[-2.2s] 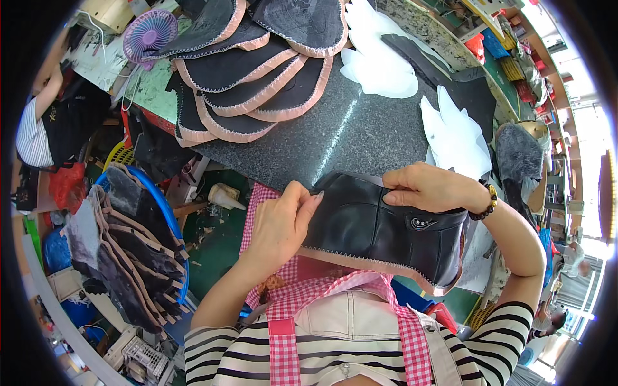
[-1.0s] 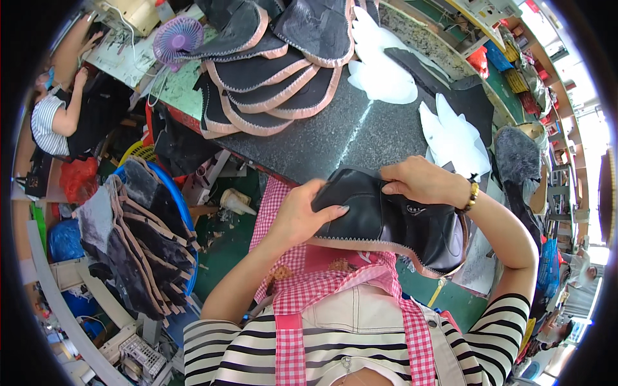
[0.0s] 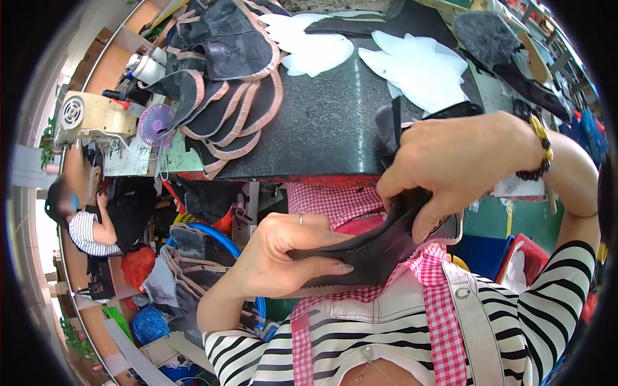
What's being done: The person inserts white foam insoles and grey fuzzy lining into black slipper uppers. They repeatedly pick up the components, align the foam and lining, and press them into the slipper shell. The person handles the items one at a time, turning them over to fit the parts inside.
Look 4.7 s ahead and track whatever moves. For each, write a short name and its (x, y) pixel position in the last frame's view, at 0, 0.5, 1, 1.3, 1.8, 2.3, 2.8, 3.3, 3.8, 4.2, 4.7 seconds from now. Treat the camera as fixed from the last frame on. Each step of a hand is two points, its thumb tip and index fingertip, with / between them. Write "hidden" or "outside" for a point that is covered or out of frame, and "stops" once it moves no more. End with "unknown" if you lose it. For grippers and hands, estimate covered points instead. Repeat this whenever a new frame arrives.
black shoe upper with grey fuzzy lining: (386, 246) (372, 199) (376, 202) (395, 194) (393, 193) (397, 188) (386, 191) (395, 184) (399, 198) (367, 209) (317, 87)
left hand: (341, 271)/(358, 243) (351, 210)/(348, 191) (349, 221)/(352, 201) (357, 237)/(354, 215) (353, 236)/(349, 216) (362, 197)/(361, 176) (353, 166)/(342, 155) (347, 172)/(343, 139) (355, 212)/(374, 168) (356, 209)/(338, 192) (242, 148)/(252, 110)
right hand: (417, 235)/(402, 207) (401, 195)/(385, 159) (409, 180)/(396, 140) (422, 188)/(373, 141) (421, 179)/(416, 149) (415, 173)/(404, 146) (382, 148)/(369, 81) (392, 136)/(396, 103) (393, 153)/(378, 130) (400, 168)/(400, 146) (386, 97)/(393, 76)

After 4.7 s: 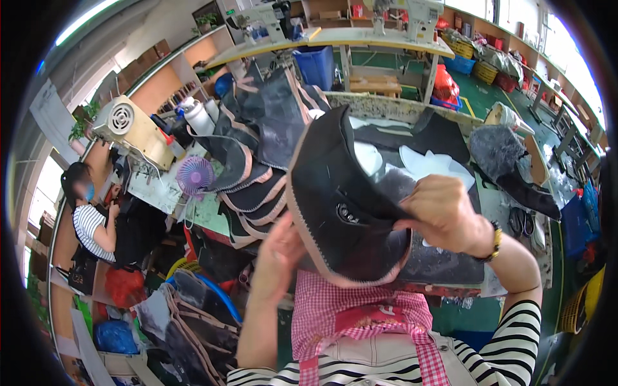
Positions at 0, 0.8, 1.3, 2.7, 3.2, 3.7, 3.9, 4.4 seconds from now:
black shoe upper with grey fuzzy lining: (352, 212) (392, 235) (390, 242) (381, 269) (378, 279) (374, 287) (372, 267) (382, 210)
left hand: (288, 244)/(296, 210) (405, 270)/(411, 255) (352, 212)/(325, 191) (360, 263)/(344, 255) (355, 274)/(350, 266) (358, 276)/(355, 256) (339, 248)/(339, 237) (355, 245)/(347, 243)
right hand: (399, 227)/(407, 213) (468, 188)/(462, 164) (387, 212)/(371, 189) (417, 250)/(434, 241) (403, 259)/(385, 247) (399, 261)/(390, 258) (376, 228)/(373, 222) (413, 237)/(420, 235)

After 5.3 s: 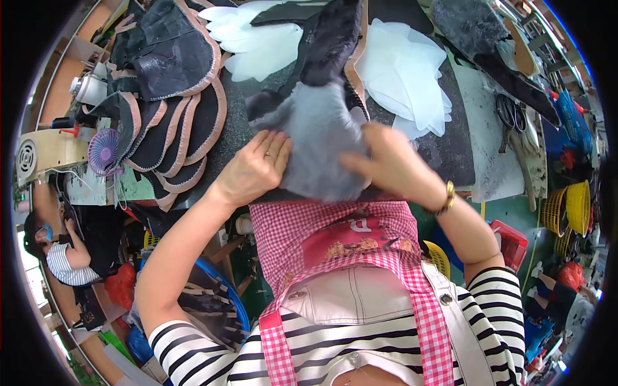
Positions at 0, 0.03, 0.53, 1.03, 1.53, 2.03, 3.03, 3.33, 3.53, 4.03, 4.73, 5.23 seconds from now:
black shoe upper with grey fuzzy lining: (321, 111) (323, 110) (321, 118) (328, 113) (296, 145) (311, 146) (305, 151) (310, 149) (310, 147) (309, 146) (314, 146) (325, 151)
left hand: (274, 160)/(284, 139) (273, 161)/(284, 141) (277, 168)/(313, 147) (333, 196)/(340, 160) (234, 212)/(243, 189) (272, 105)/(260, 106) (369, 180)/(361, 144) (379, 169)/(364, 140) (366, 166)/(364, 139) (339, 164)/(346, 138) (352, 167)/(370, 140) (377, 121)/(355, 92)
right hand: (341, 165)/(366, 148) (348, 155)/(372, 147) (360, 155)/(373, 140) (400, 125)/(375, 103) (355, 142)/(334, 127) (337, 183)/(302, 166) (401, 130)/(395, 101) (435, 123)/(443, 101) (422, 138)/(440, 120) (397, 103)/(407, 93) (418, 120)/(422, 101) (425, 123)/(420, 110)

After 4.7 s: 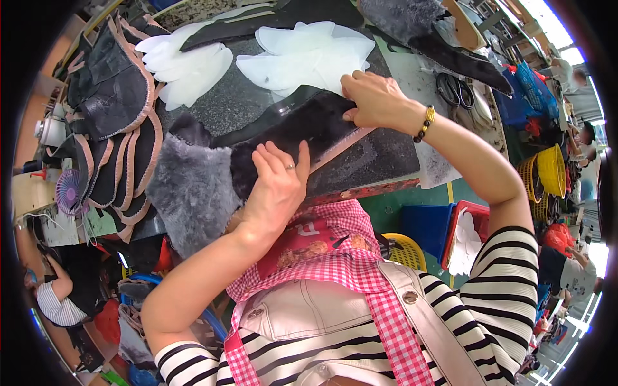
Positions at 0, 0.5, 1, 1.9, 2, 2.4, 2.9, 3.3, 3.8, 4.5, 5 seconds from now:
black shoe upper with grey fuzzy lining: (246, 159) (255, 165) (288, 173) (275, 154) (277, 161) (278, 169) (321, 163) (294, 204) (269, 218) (279, 284) (438, 68)
left hand: (284, 174)/(299, 144) (305, 123)/(281, 98) (314, 121)/(310, 113) (286, 109)/(265, 91) (249, 128)/(207, 93) (195, 145)/(188, 131) (221, 146)/(212, 113) (262, 152)/(253, 128) (258, 183)/(250, 160) (264, 239)/(260, 210) (236, 68)/(217, 16)
right hand: (351, 115)/(353, 94) (357, 116)/(350, 104) (326, 115)/(334, 108) (334, 73)/(342, 73) (334, 70)/(337, 57) (213, 156)/(211, 134) (292, 127)/(291, 110) (317, 156)/(309, 118) (344, 165)/(285, 159) (322, 233)/(285, 228) outside

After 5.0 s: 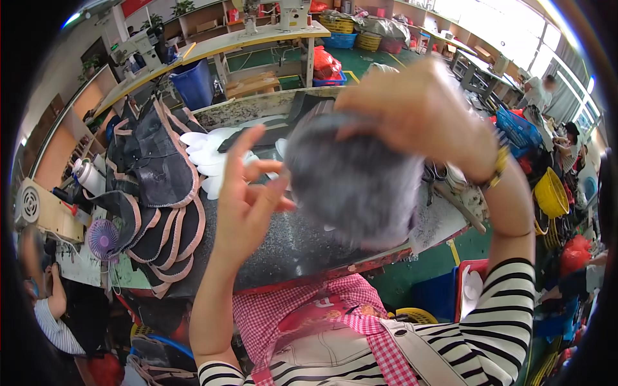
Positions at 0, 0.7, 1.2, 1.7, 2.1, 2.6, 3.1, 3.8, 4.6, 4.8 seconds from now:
black shoe upper with grey fuzzy lining: (355, 179) (407, 130) stops
black shoe upper with pink trim: (164, 164) (164, 164) (161, 147) (222, 221) (213, 228) stops
white crescent toe insert: hidden hidden hidden hidden (323, 179) (320, 184) (233, 203) (251, 263) (250, 278) (251, 264)
left hand: (284, 178)/(269, 143) (285, 212)/(277, 197) (146, 145)/(141, 147) (202, 261)/(185, 255) (315, 176)/(311, 174) (320, 172)/(318, 170) (208, 217)/(213, 215) (235, 286)/(233, 290) (235, 296)/(219, 283) (234, 297)/(217, 284)
right hand: (354, 126)/(363, 106) (394, 146)/(394, 129) (339, 156)/(334, 147) (324, 175)/(330, 163) (340, 160)/(334, 153) (335, 171)/(329, 161) (290, 178)/(281, 190) (262, 248)/(266, 238) (234, 278)/(228, 272) (230, 282)/(228, 275)

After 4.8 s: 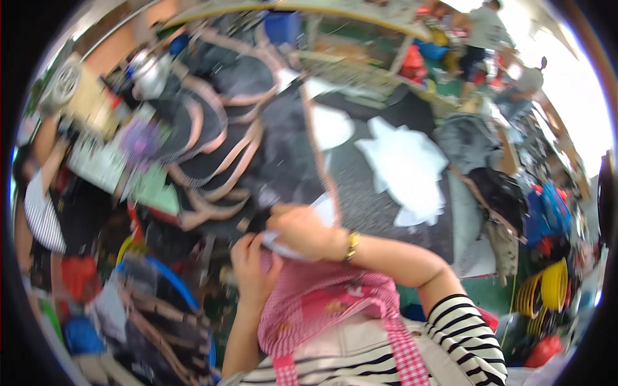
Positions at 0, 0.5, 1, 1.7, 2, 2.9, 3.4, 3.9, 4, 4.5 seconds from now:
black shoe upper with pink trim: (290, 164) (290, 164) (290, 164) (304, 161) (349, 226) (358, 230) (358, 230) (358, 230) (358, 230) (351, 229)
white crescent toe insert: (307, 227) (307, 231) (308, 235) (305, 235) (260, 250) (274, 249) (274, 249) (274, 249) (274, 249) (256, 239)
white crescent toe insert: (293, 236) (296, 240) (453, 143) (446, 169) stops
stack of white foam pieces: (328, 124) (328, 124) (328, 124) (328, 124) (328, 124) (340, 129) (328, 128) (315, 96) (299, 102) (302, 121)
white oblong heel insert: hidden hidden hidden hidden hidden hidden hidden (321, 177) (314, 208) (416, 200)
flat black fabric piece: (391, 111) (391, 111) (391, 111) (391, 111) (390, 110) (416, 115) stops
left hand: (273, 254)/(263, 234) (271, 254)/(261, 235) (273, 235)/(252, 215) (318, 158)/(314, 152) (342, 250)/(359, 234) (291, 141)/(304, 132) (319, 124)/(309, 106) (306, 113)/(295, 94) (289, 112)/(278, 92) (355, 262)/(359, 234)
right hand: (278, 238)/(279, 229) (276, 237)/(275, 227) (454, 125)/(453, 117) (351, 143)/(350, 125) (378, 119)/(374, 110) (347, 146)/(348, 139) (360, 149)/(360, 143) (333, 191)/(333, 183) (341, 197)/(335, 185) (436, 221)/(425, 196)

